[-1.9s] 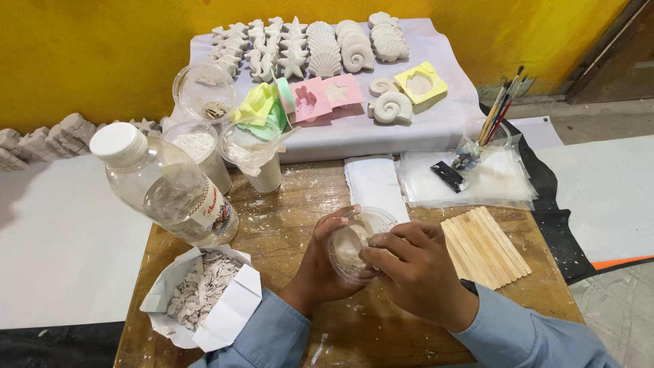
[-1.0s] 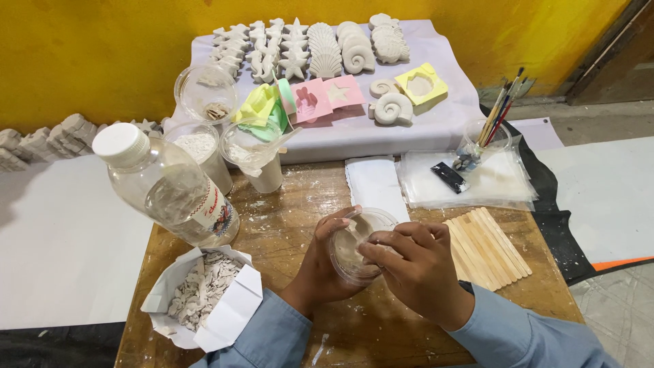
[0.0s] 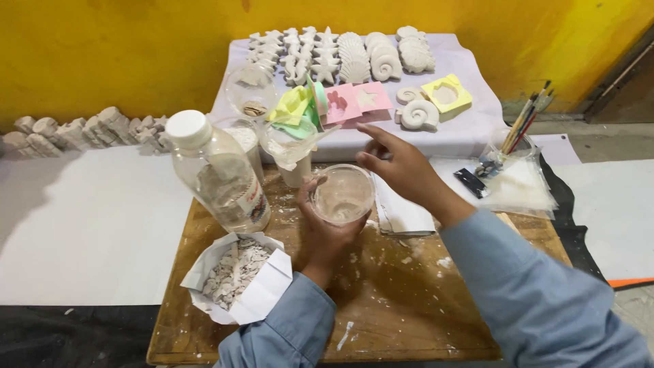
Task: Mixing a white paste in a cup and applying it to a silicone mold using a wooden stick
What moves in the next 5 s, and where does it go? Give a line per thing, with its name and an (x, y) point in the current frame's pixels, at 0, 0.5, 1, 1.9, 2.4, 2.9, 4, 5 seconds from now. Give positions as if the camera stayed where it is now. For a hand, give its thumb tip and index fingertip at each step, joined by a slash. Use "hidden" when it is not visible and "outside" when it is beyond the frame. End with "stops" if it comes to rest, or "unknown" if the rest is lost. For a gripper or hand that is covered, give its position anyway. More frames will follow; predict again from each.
clear plastic cup of white paste: (342, 196) (339, 189) (339, 188) (324, 185) (323, 183) (324, 182) (365, 212) (383, 224)
paste-coated clear plastic stirrer: (360, 210) (361, 199) (360, 196) (345, 188) (344, 183) (343, 182) (378, 216) (384, 228)
clear plastic spoon: (318, 139) (303, 131) (311, 137) (323, 130) (351, 126) (337, 144) (320, 135) (320, 135)
left hand: (371, 210)/(312, 180) (369, 203)/(315, 173) (365, 206)/(312, 171) (353, 194)/(287, 176) (354, 196)/(284, 173) (354, 196)/(286, 174) (388, 222)/(345, 202) (398, 241)/(369, 214)
right hand: (359, 158)/(357, 127) (309, 122)/(310, 122) (328, 109)/(323, 125) (354, 103)/(344, 114) (381, 86)/(372, 101) (366, 104)/(365, 120) (390, 221)/(389, 203) (389, 229)/(389, 224)

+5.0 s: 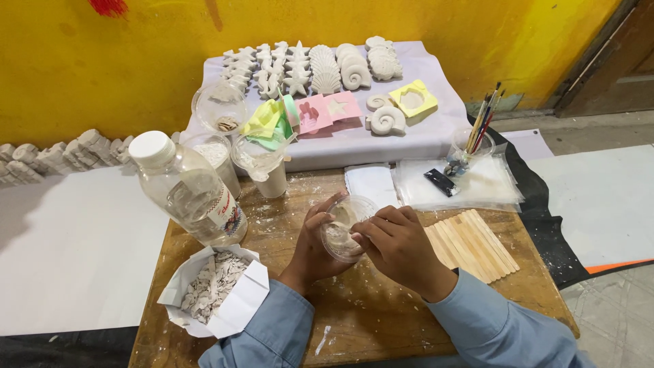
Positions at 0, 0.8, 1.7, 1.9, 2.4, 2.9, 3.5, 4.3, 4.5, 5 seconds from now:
paste-coated clear plastic stirrer: (349, 233) (349, 223) (343, 233) (348, 224) (344, 234) (350, 241) (345, 237) (342, 236) (349, 220) (351, 236)
left hand: (365, 244)/(333, 221) (369, 251)/(335, 223) (363, 251)/(335, 220) (367, 254)/(334, 219) (361, 242)/(336, 218) (368, 256)/(335, 217) (369, 261)/(337, 218) (368, 257)/(336, 221) stops
right hand: (354, 234)/(355, 228) (353, 235)/(355, 232) (356, 239)/(351, 235) (358, 235)/(353, 231) (355, 240)/(354, 239) (355, 246)/(354, 247) (356, 245)/(347, 247) (358, 245)/(349, 244) (361, 232)/(352, 232) (360, 239)/(354, 237)

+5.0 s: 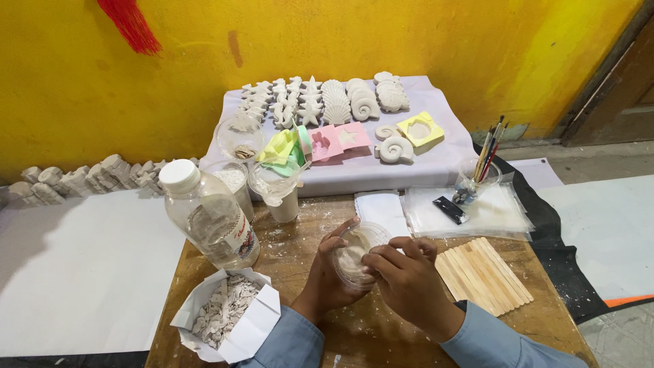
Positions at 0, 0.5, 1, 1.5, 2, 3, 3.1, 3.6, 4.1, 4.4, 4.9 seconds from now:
paste-coated clear plastic stirrer: (362, 261) (358, 254) (357, 267) (354, 256) (360, 246) (358, 257) (356, 256) (359, 250) (361, 245) (356, 257) (362, 246)

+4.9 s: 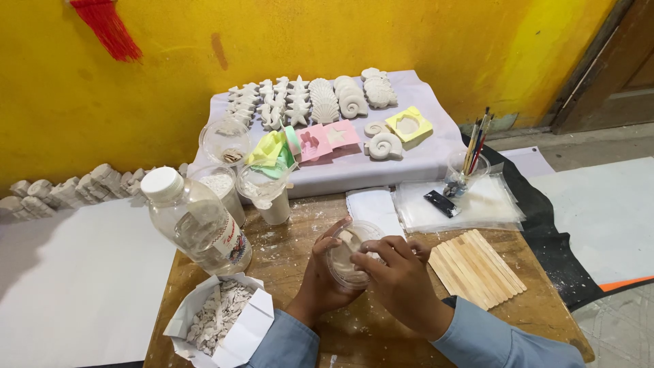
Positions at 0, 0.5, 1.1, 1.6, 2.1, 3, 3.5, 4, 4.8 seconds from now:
paste-coated clear plastic stirrer: (353, 244) (353, 256) (348, 251) (352, 244) (352, 251) (351, 257) (346, 258) (356, 268) (346, 259)

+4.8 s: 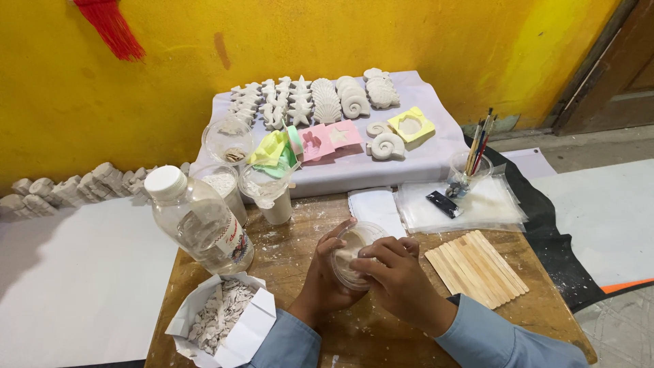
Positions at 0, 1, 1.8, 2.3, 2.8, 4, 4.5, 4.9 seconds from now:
paste-coated clear plastic stirrer: (348, 259) (357, 244) (352, 249) (355, 247) (358, 268) (351, 257) (369, 254) (362, 270)
right hand: (365, 266)/(353, 267) (368, 257)/(361, 256) (371, 266)/(355, 267) (368, 261)/(357, 261) (372, 271)/(370, 274) (365, 266)/(356, 266) (389, 250)/(379, 251) (374, 269)/(369, 269)

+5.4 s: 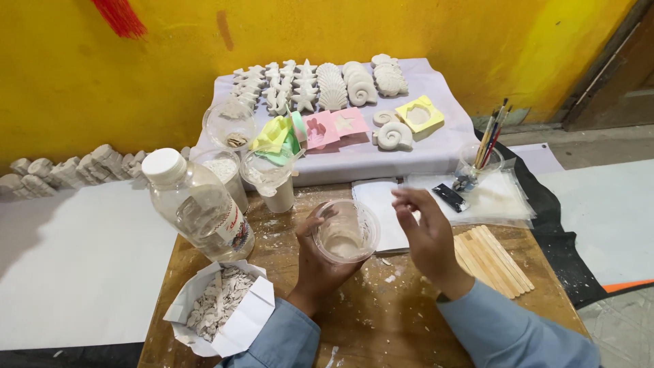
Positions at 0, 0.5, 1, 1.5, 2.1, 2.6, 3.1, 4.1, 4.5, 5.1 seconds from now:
clear plastic cup of white paste: (345, 232) (352, 242) (354, 243) (355, 241) (348, 235) (332, 223) (316, 217) (315, 218) (314, 218) (329, 227)
paste-coated clear plastic stirrer: (367, 259) (369, 257) (372, 258) (374, 257) (367, 247) (353, 232) (331, 227) hidden hidden (343, 240)
clear plastic spoon: (290, 164) (290, 162) (290, 145) (273, 150) (279, 153) (287, 155) (300, 137) (310, 162) (279, 165) (279, 165)
left hand: (370, 255)/(323, 218) (377, 267)/(331, 229) (380, 271)/(336, 230) (377, 271)/(336, 229) (372, 261)/(330, 224) (361, 241)/(305, 215) (346, 233)/(281, 214) (347, 230)/(279, 214) (344, 226)/(287, 214) (359, 247)/(313, 224)
right hand: (401, 209)/(394, 192) (290, 163)/(286, 153) (293, 124)/(290, 135) (289, 128)/(272, 136) (282, 133)/(280, 150) (304, 123)/(297, 138) (329, 106)/(314, 117) (331, 136)/(322, 147) (276, 148)/(275, 126) (365, 275)/(360, 229)

